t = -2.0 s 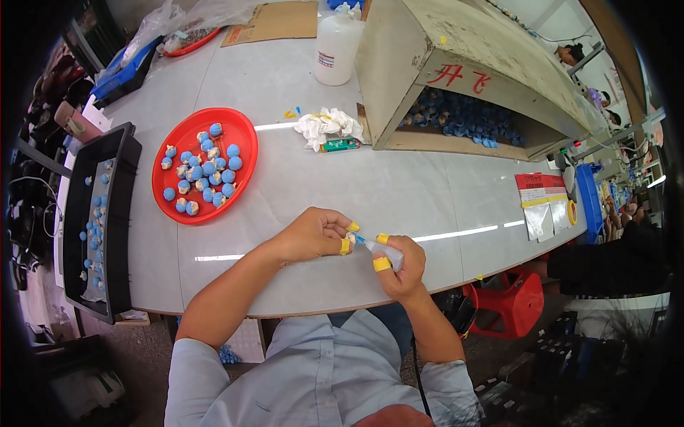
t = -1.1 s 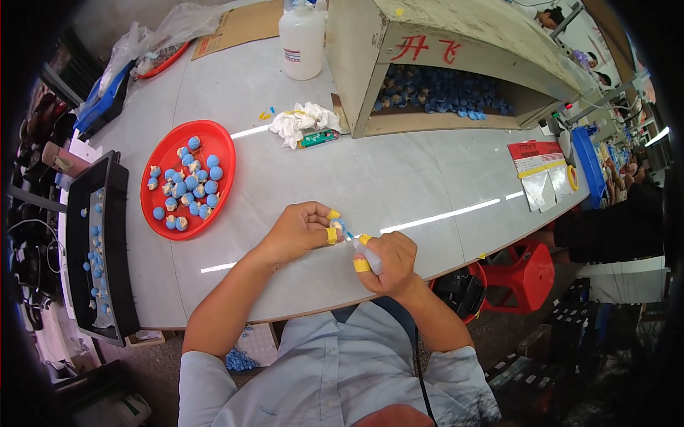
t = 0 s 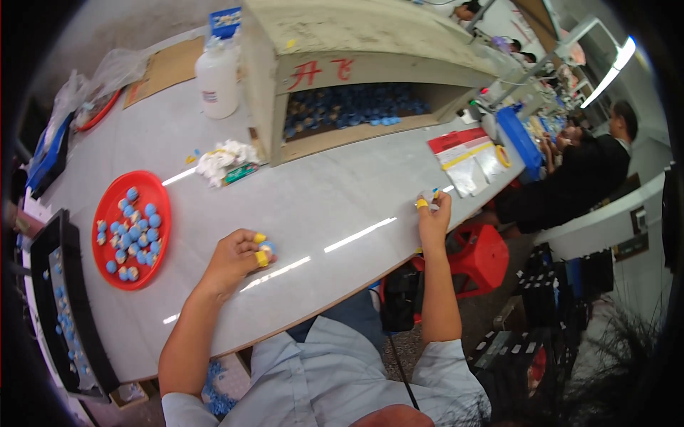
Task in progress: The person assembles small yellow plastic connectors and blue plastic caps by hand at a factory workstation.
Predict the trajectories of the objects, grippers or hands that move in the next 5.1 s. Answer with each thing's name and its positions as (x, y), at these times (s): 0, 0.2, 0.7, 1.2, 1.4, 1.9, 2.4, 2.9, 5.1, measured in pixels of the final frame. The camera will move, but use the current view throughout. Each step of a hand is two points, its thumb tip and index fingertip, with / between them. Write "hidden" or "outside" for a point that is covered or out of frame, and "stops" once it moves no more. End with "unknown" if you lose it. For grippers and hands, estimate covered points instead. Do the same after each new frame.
blue and cream toy head: (266, 250) (264, 251) (263, 245) (251, 226) (253, 226) (255, 230) (261, 229) (263, 231) (267, 234)
blue plastic cap: hidden hidden hidden (281, 189) (264, 223) (262, 225) (266, 226) (266, 228) (267, 232)
left hand: (269, 252)/(265, 241) (266, 253)/(262, 239) (267, 248)/(262, 236) (255, 226)/(247, 221) (255, 226)/(249, 220) (251, 227)/(250, 224) (250, 228)/(258, 223) (255, 229)/(260, 224) (257, 228)/(264, 233)
right hand: (421, 198)/(429, 194) (433, 197)/(446, 194) (353, 138)/(356, 125) (287, 191)/(282, 178) (268, 227)/(262, 214) (268, 229)/(262, 217) (271, 228)/(265, 216) (270, 232)/(267, 217) (266, 224)/(275, 232)

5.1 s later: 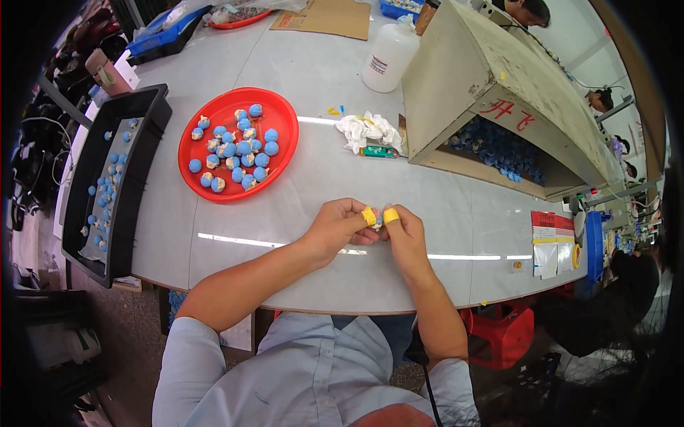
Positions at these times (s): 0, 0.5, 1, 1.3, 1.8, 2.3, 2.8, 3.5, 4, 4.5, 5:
left hand: (375, 210)/(374, 217) (379, 218)/(376, 220) (378, 219)/(375, 221) (378, 217)/(376, 220) (372, 204)/(370, 199) (367, 215)/(370, 208) (366, 222)/(368, 215) stops
right hand: (382, 210)/(385, 222) (387, 215)/(387, 230) (387, 216)/(387, 230) (388, 214)/(388, 228) (387, 212)/(386, 202) (382, 217)/(382, 209) (379, 224)/(381, 217) (381, 220)/(379, 209) (380, 224)/(378, 216) stops

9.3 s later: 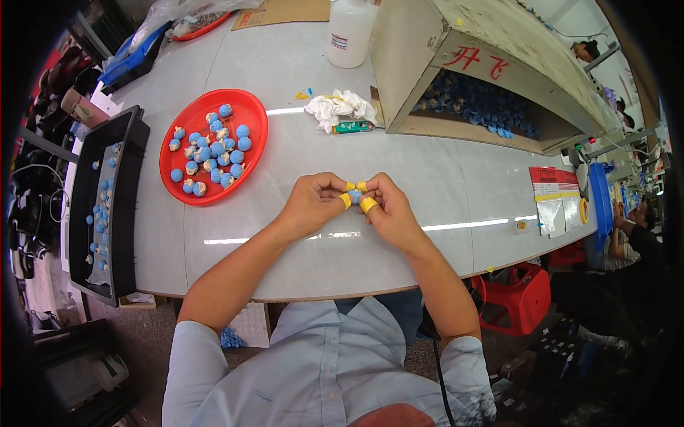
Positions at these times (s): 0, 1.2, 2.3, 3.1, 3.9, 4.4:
small glue bottle with blue nozzle: (522, 225) (522, 225) (522, 225) (522, 225) (392, 205) (402, 238)
blue and cream toy head: (355, 196) (357, 191) (445, 121) hidden hidden hidden
blue plastic cap: (356, 195) (358, 189) (446, 120) hidden hidden hidden
blue and cream toy head: hidden hidden (220, 134) (343, 194) (341, 208) (358, 220)
left hand: (346, 198)/(349, 191) (352, 187)/(352, 186) (233, 144)/(217, 119) (347, 196)/(349, 186) (344, 210)/(346, 198) (359, 222)/(361, 211)
right hand: (364, 199)/(363, 191) (362, 194)/(361, 188) (440, 124)/(448, 112) (463, 227)/(491, 219) (387, 212)/(396, 193) (395, 237)/(403, 223)

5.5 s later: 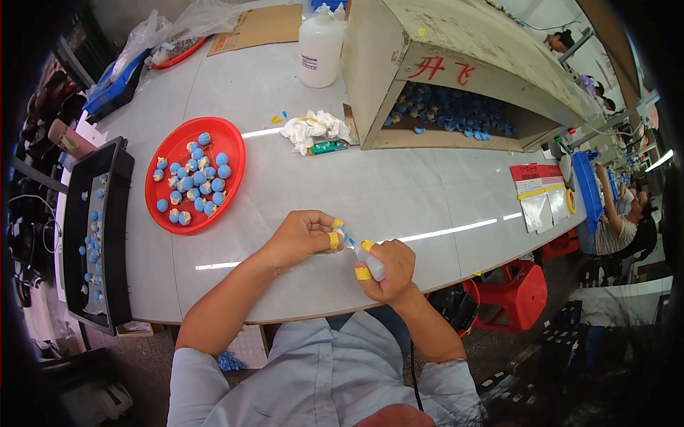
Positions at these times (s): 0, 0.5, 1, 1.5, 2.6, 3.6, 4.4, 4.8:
small glue bottle with blue nozzle: (370, 260) (370, 261) (371, 260) (421, 240) (509, 222) stops
blue and cream toy head: (339, 237) (339, 237) (339, 238) (338, 231) (332, 228) (325, 205) (333, 203) (335, 205)
blue plastic cap: (419, 130) (419, 130) (419, 130) (419, 130) (427, 130) (327, 204) stops
left hand: (337, 237)/(341, 228) (337, 238)/(341, 229) (338, 238)/(340, 229) (337, 233)/(338, 225) (333, 228)/(332, 217) (329, 203)/(325, 197) (325, 200)/(332, 195) (328, 203)/(332, 199)
right hand: (360, 259)/(370, 248) (362, 257)/(371, 247) (362, 258)/(371, 246) (413, 242)/(428, 224) (432, 146)/(432, 131) (338, 200)/(333, 192) (345, 204)/(342, 189) (346, 208)/(343, 194)

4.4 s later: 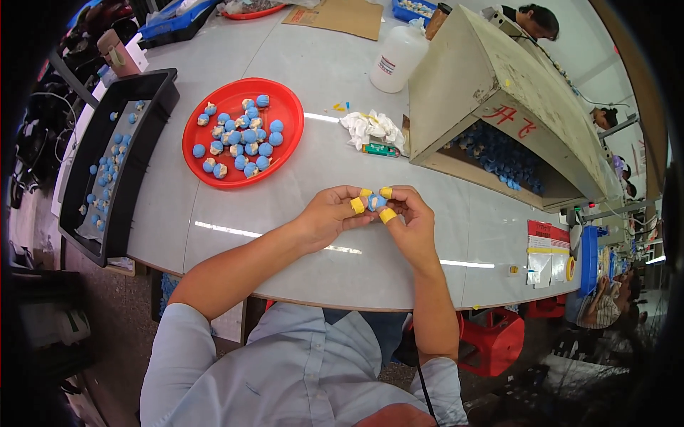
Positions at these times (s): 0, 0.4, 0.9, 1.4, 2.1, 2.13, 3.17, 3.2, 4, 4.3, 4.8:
blue and cream toy head: (373, 203) (375, 205) (374, 207) (374, 209) (373, 208) (373, 208) (359, 210) (359, 210) (368, 218) stops
left hand: (367, 198)/(372, 196) (369, 201)/(372, 199) (371, 203)/(372, 200) (372, 204)/(372, 202) (371, 205)/(371, 202) (371, 206)/(371, 202) (358, 199)/(361, 202) (358, 199)/(361, 202) (368, 206)/(368, 209) stops
right hand: (383, 208)/(386, 193) (384, 211)/(386, 198) (385, 214)/(387, 202) (386, 216)/(388, 204) (384, 212)/(388, 202) (384, 211)/(387, 203) (368, 199)/(368, 210) (369, 199)/(369, 211) (378, 205)/(378, 216) stops

